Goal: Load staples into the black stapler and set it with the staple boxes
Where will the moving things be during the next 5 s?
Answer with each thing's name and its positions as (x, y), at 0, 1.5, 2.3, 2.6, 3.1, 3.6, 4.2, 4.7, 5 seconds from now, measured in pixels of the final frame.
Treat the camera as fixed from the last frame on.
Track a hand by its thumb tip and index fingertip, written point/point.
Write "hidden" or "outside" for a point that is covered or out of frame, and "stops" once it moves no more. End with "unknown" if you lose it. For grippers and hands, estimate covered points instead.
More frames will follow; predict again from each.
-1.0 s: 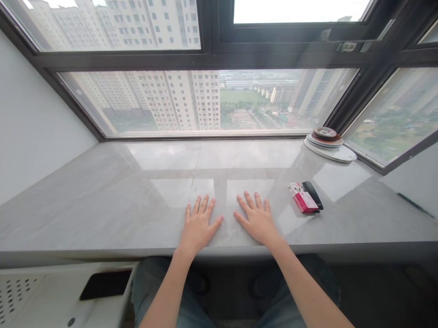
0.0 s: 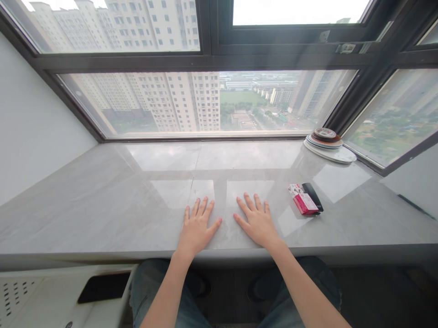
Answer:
black stapler: (313, 197) (250, 199) (238, 207) (238, 208) (238, 207) (235, 208) (223, 202) (238, 206) (238, 206)
pink staple box: hidden hidden (206, 211) (206, 211) (207, 211) (223, 227) (219, 228) (219, 229) (227, 226)
pink staple box: (306, 204) (241, 204) (184, 200) (176, 196) (165, 218) stops
small white patterned staple box: (296, 190) (238, 191) (205, 191) stops
left hand: (219, 219)/(216, 201) (217, 217)/(215, 202) (192, 200)/(181, 190) (181, 196)/(174, 190) (207, 212)/(206, 202) (228, 231)/(226, 214) (224, 233)/(225, 212) (215, 236)/(214, 227) (224, 234)/(222, 223)

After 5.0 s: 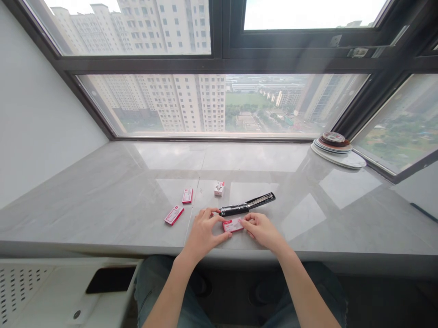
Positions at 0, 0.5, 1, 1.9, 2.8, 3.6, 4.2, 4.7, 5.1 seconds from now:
black stapler: (246, 206) (246, 206) (246, 206) (246, 206) (230, 205) (236, 205) (249, 211) (211, 208) (183, 206)
pink staple box: (233, 225) (236, 223) (227, 222) (237, 223) (237, 222) (181, 216) hidden hidden hidden
pink staple box: (188, 196) (188, 196) (188, 196) (188, 196) (188, 196) (188, 196) (206, 191) hidden hidden
small white patterned staple box: (219, 188) (219, 188) (219, 188) (219, 188) (219, 188) (219, 188) (218, 187) (198, 199) (175, 195)
left hand: (230, 233)/(228, 222) (227, 230)/(227, 221) (226, 230)/(227, 218) (227, 220)/(226, 228) (240, 225)/(236, 220) (190, 216)/(186, 212) (222, 201)/(217, 185) (200, 214)/(203, 202) (175, 207)/(180, 197)
right hand: (238, 219)/(242, 227) (246, 211)/(246, 213) (224, 208)/(223, 209) (248, 220)/(251, 229) (229, 209)/(233, 205) (237, 206)/(243, 205) (247, 205)/(245, 209) unknown

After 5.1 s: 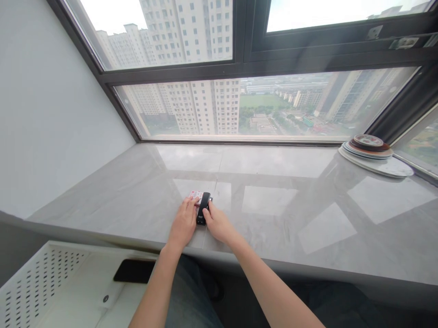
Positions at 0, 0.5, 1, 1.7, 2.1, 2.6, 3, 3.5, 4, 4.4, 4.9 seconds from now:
black stapler: (203, 208) (204, 208) (204, 208) (204, 208) (204, 208) (204, 208) (204, 208) (204, 206) (250, 204) (263, 205) (265, 206)
left hand: (195, 209)/(200, 199) (191, 209)/(194, 197) (251, 224)/(250, 207) (251, 225)/(250, 208) (250, 224)/(250, 208) (250, 224)/(250, 208) (250, 226)/(250, 209) (246, 228)/(249, 211) (248, 224)/(250, 215) (252, 226)/(251, 210) (222, 220)/(220, 207)
right hand: (204, 209)/(203, 201) (218, 207)/(220, 196) (273, 227)/(272, 210) (272, 228)/(272, 210) (272, 228)/(272, 210) (272, 228)/(272, 209) (272, 226)/(272, 210) (199, 205)/(210, 190) (248, 206)/(242, 195) (274, 194)/(270, 189) (312, 219)/(303, 212)

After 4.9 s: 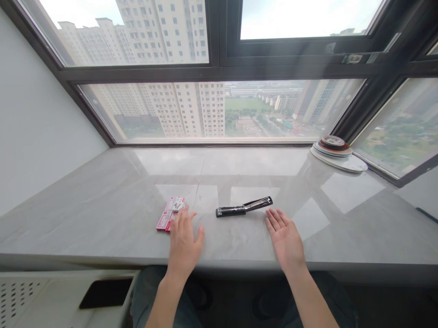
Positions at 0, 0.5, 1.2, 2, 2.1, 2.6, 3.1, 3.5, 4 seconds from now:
pink staple box: (172, 223) (222, 232) (236, 228) (238, 228) (238, 228) (226, 236) stops
left hand: (201, 226)/(198, 213) (220, 238)/(223, 224) (235, 236)/(235, 215) (232, 226)/(235, 221) (230, 224)/(232, 222) (228, 226)/(226, 219) stops
right hand: (285, 217)/(278, 211) (244, 230)/(243, 237) (244, 227)/(243, 231) (251, 235)/(247, 227) (248, 235)/(243, 227) (233, 220)/(231, 219) (232, 220)/(229, 217) (233, 222)/(233, 223) (257, 211)/(255, 208)

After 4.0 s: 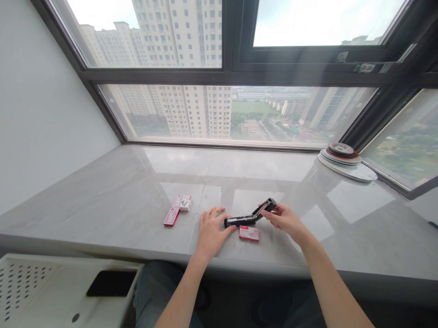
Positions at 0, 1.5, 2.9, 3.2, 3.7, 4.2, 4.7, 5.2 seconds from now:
black stapler: (252, 217) (248, 222) (247, 223) (246, 222) (248, 223) (248, 223) (246, 223) (284, 215)
pink staple box: (171, 216) (172, 215) (238, 228) (238, 228) hidden hidden hidden hidden
pink staple box: (177, 201) (177, 201) (177, 202) (183, 223) (239, 228) (239, 229) (236, 229) (277, 222)
small white patterned staple box: (185, 202) (185, 202) (185, 202) (185, 202) (185, 202) (187, 202) (235, 210) (271, 203)
left hand: (233, 226)/(233, 219) (180, 214)/(169, 208) (177, 200)/(181, 194) (188, 231)/(185, 217) (244, 244)/(243, 219) (187, 199)/(187, 197) (235, 207)/(238, 210) (272, 206)/(270, 207)
right hand: (264, 212)/(262, 209) (258, 222)/(255, 216) (249, 225)/(248, 220) (248, 225)/(248, 220) (251, 225)/(248, 222) (250, 238)/(256, 220) (240, 244)/(241, 220) (280, 234)/(276, 220)

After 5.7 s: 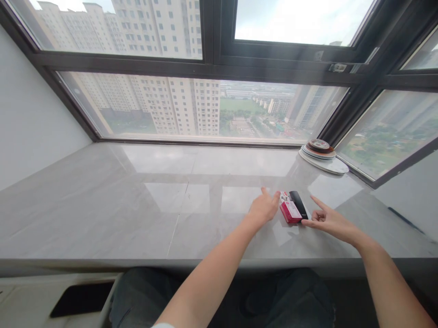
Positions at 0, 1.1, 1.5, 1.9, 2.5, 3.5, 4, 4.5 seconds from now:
left hand: (284, 194)/(270, 191) (212, 227)/(213, 210) (211, 227)/(212, 210) unknown

